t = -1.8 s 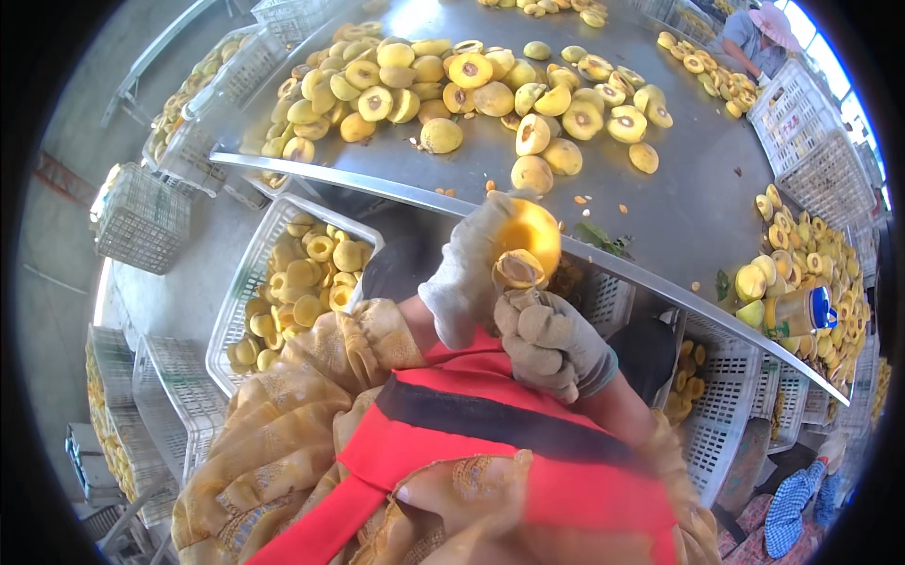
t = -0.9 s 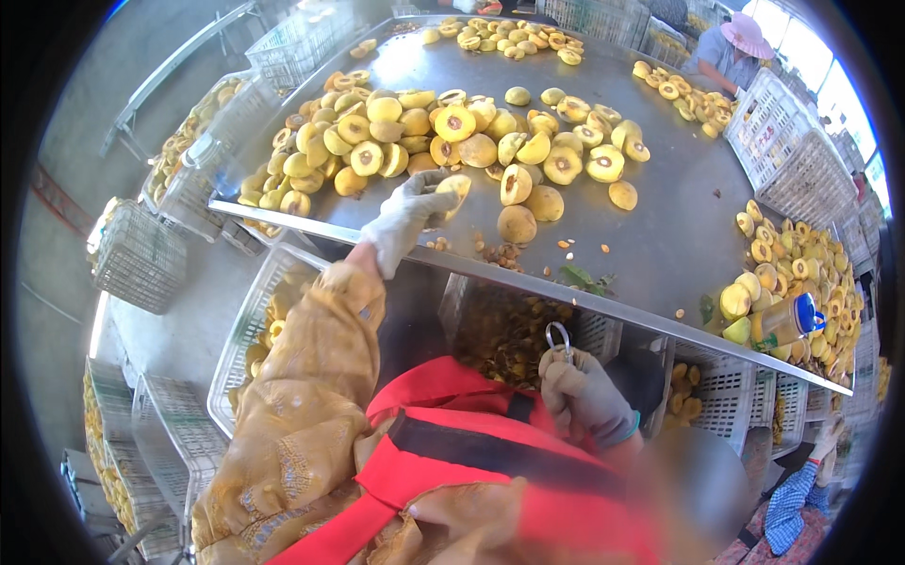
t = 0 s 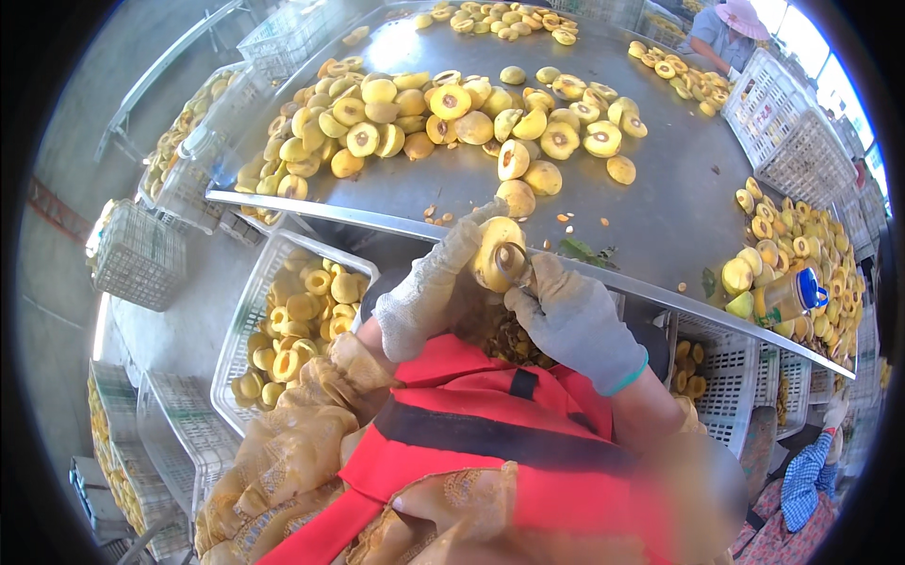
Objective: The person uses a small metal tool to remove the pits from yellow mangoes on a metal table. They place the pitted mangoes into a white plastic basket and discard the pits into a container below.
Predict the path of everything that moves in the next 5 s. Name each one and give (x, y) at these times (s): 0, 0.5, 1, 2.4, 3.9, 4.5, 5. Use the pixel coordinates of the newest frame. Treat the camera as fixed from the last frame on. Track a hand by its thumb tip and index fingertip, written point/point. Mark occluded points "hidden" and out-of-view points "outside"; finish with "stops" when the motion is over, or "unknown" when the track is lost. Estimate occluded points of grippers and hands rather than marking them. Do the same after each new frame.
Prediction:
small metal pitting tool: (512, 263) (499, 289) (491, 297) (521, 312) (535, 261) (524, 290) (532, 293)
yellow mango half: (498, 251) (484, 281) (495, 273) (396, 269) hidden hidden hidden
yellow mango half: (516, 198) (516, 198) (516, 198) (516, 198) (510, 247) (527, 273) (541, 275)
left hand: (468, 218)/(508, 215) (472, 219)/(505, 244) (505, 235)/(509, 246) (385, 236)/(413, 237) (501, 236)/(516, 206) (542, 248)/(544, 252) (547, 255)/(554, 247)
right hand: (513, 294)/(535, 273) (508, 317)/(526, 298) (488, 311)/(485, 301) (512, 346)/(511, 339) (521, 288)/(518, 289) (508, 322)/(517, 332) (530, 327)/(536, 332)

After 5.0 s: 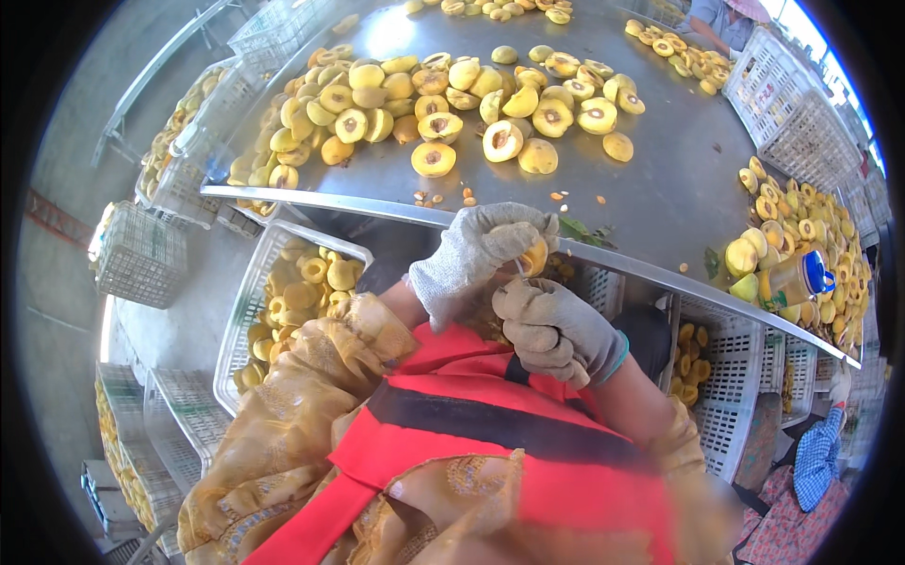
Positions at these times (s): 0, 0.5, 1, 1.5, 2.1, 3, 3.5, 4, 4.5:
small metal pitting tool: (519, 274) (572, 312) (560, 277) (513, 248) (517, 289) hidden hidden hidden hidden
yellow mango half: (434, 160) (434, 160) (487, 170) (473, 234) (442, 278) hidden hidden hidden hidden
left hand: (534, 234)/(544, 226) (332, 255)/(328, 239) (499, 184)/(485, 158) (462, 210)/(490, 189) (512, 263)/(524, 249) (328, 356)/(324, 343) (306, 425)/(297, 411) (292, 414)/(289, 411) (291, 400)/(287, 395)
right hand: (517, 310)/(524, 315) (570, 337)/(582, 360) (546, 309)/(550, 312) (499, 282)/(498, 267) (508, 326)/(514, 329) (519, 306)/(529, 312) (531, 297)/(537, 303) (527, 322)/(533, 329) (533, 299)/(547, 317)

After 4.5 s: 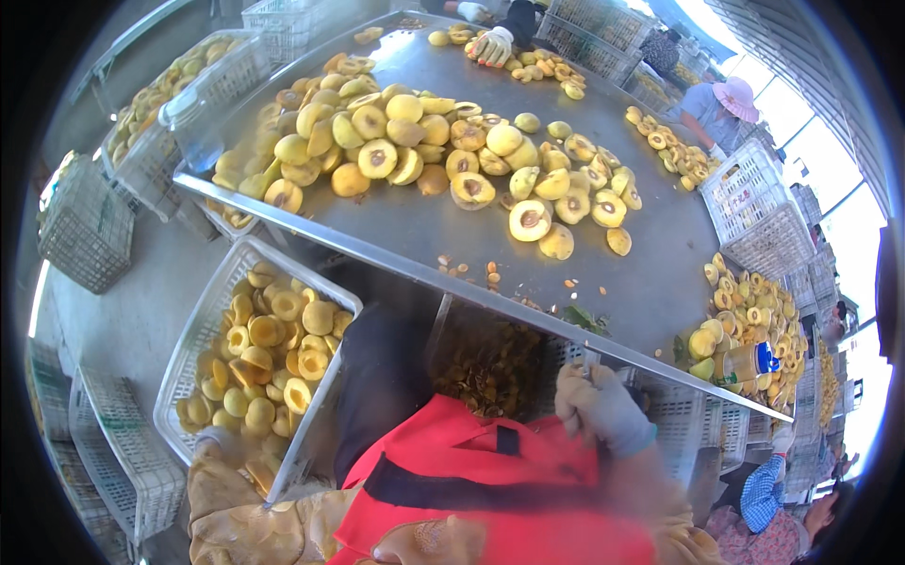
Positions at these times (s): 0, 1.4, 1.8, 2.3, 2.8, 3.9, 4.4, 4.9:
small metal pitting tool: hidden hidden hidden (622, 253) (668, 239) (522, 344) (528, 345) (522, 348)
yellow mango half: hidden (449, 277) (449, 277) (449, 277) (461, 234) (505, 329) (517, 310) (503, 311)
yellow mango half: hidden (643, 203) (643, 203) (607, 216) (602, 236) stops
heap of yellow mango halves: (557, 184) (540, 239) (535, 251) stops
left hand: (240, 438)/(234, 431) (548, 193)/(553, 166) (551, 192)/(545, 181) (415, 290)/(398, 229) (475, 244)/(461, 225) (529, 350)/(514, 291) (547, 320)/(542, 288) (532, 315)/(533, 289)
right hand: (564, 386)/(575, 403) (578, 197)/(572, 193) (565, 232)/(558, 220) (603, 214)/(600, 210) (647, 240)/(630, 246) (518, 374)/(510, 359) (519, 374)/(507, 355) (512, 381)/(500, 363)

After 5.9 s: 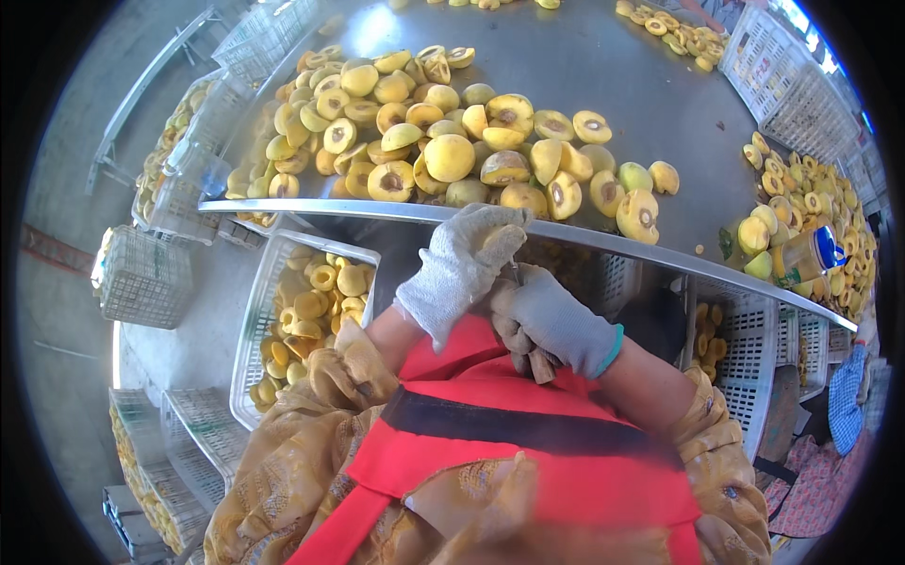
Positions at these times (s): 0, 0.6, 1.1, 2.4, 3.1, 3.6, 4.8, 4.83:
small metal pitting tool: (513, 271) (508, 283) (502, 294) (528, 266) (534, 285) (548, 266) (493, 226) (493, 225)
yellow mango half: (498, 237) (514, 249) (499, 283) (514, 249) hidden hidden hidden hidden
yellow mango half: (390, 181) (390, 181) (390, 181) (390, 181) (390, 181) (402, 182) (453, 221) (454, 222)
left hand: (519, 241)/(521, 220) (533, 251)/(530, 223) (516, 253)/(531, 251) (523, 228)/(532, 230) (373, 185)/(350, 159) (409, 192)/(391, 164) (433, 215)/(446, 177) (434, 216)/(446, 178)
right hand: (490, 290)/(494, 309) (494, 306)/(492, 314) (493, 317)/(518, 331) (517, 297)/(520, 303) (537, 306)/(540, 296) (547, 288)/(542, 294) (493, 259)/(493, 222) (491, 263)/(489, 228)

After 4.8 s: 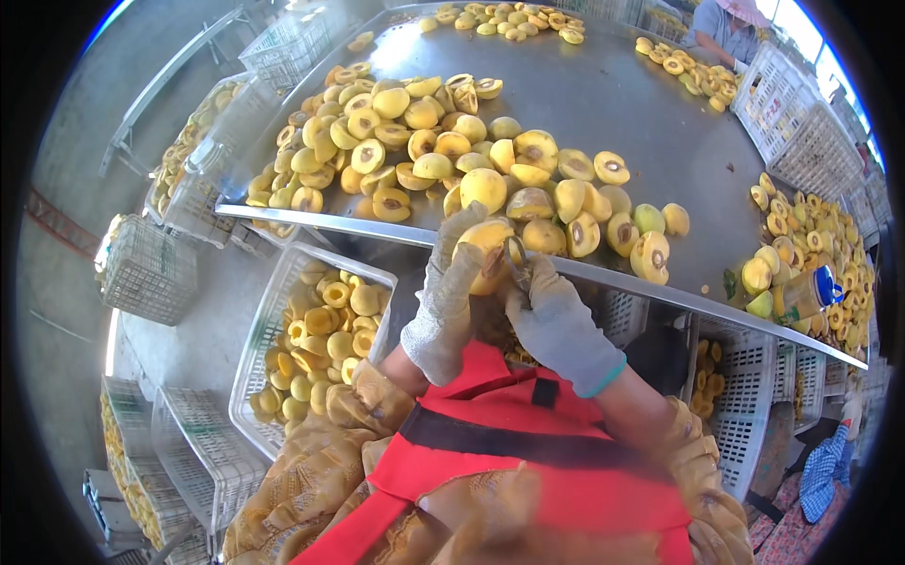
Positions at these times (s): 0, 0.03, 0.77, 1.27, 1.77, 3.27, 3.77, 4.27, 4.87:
small metal pitting tool: (516, 260) (516, 260) (516, 287) (528, 297) (553, 291) (503, 274) (497, 300) (514, 309) (553, 297)
yellow mango half: (485, 254) (485, 256) (503, 256) (530, 273) (420, 281) hidden hidden hidden hidden
yellow mango half: (392, 205) (392, 205) (392, 205) (392, 205) (392, 205) (472, 278) (482, 279) (516, 284) (552, 279)
left hand: (467, 247)/(477, 211) (468, 248)/(478, 211) (516, 251)/(512, 230) (512, 257)/(541, 239) (404, 269)/(419, 246) (460, 249)/(489, 229) (499, 241)/(511, 259) (538, 257)/(539, 275) (567, 242)/(575, 259)
right hand: (514, 292)/(516, 257) (512, 295)/(512, 262) (499, 316)/(503, 322) (521, 328)/(530, 339) (561, 314)/(555, 330) (494, 300)/(493, 289) (483, 331)/(491, 337) (500, 333)/(511, 342) (559, 313)/(563, 326)

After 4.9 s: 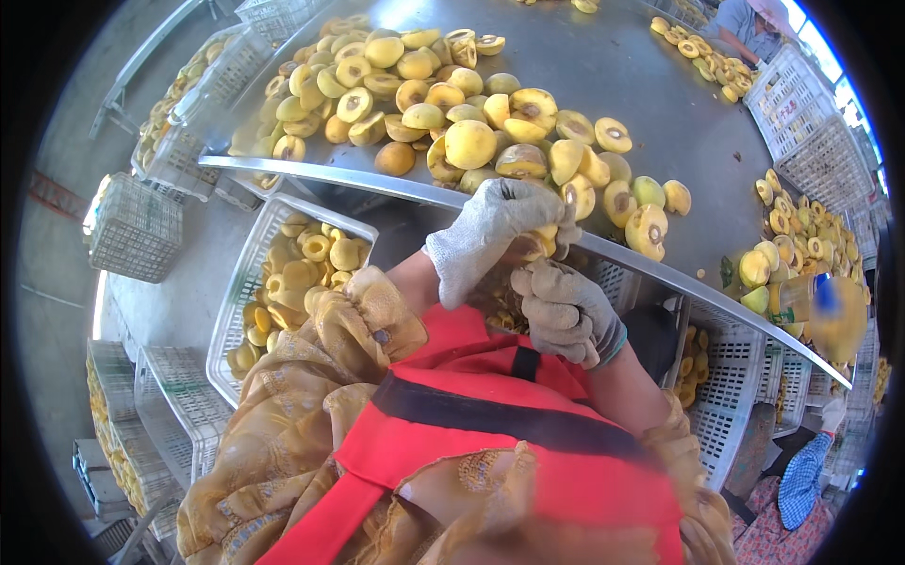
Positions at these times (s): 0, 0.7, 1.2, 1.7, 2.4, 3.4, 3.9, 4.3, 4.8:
small metal pitting tool: (537, 260) (536, 259) hidden hidden (494, 271) (503, 269) (508, 268) (543, 259) (566, 265)
yellow mango half: (470, 144) (472, 144) (443, 162) (481, 200) (493, 238) (514, 241) (511, 244) (533, 233) hidden
left hand: (557, 202)/(564, 222) (450, 171)/(480, 126) (396, 140)/(453, 128) (462, 203)/(492, 166) (484, 231)/(500, 211) (525, 237)/(525, 217) (519, 246)/(526, 240) (541, 229)/(552, 213) (334, 246)/(324, 230)
right hand: (542, 278)/(546, 293) (533, 290)/(539, 301) (560, 269)/(558, 283) (501, 256)/(509, 245) (481, 289)/(475, 292) (473, 302)/(478, 318) (489, 309)/(501, 318) (533, 304)/(537, 310) (573, 274)/(553, 292)

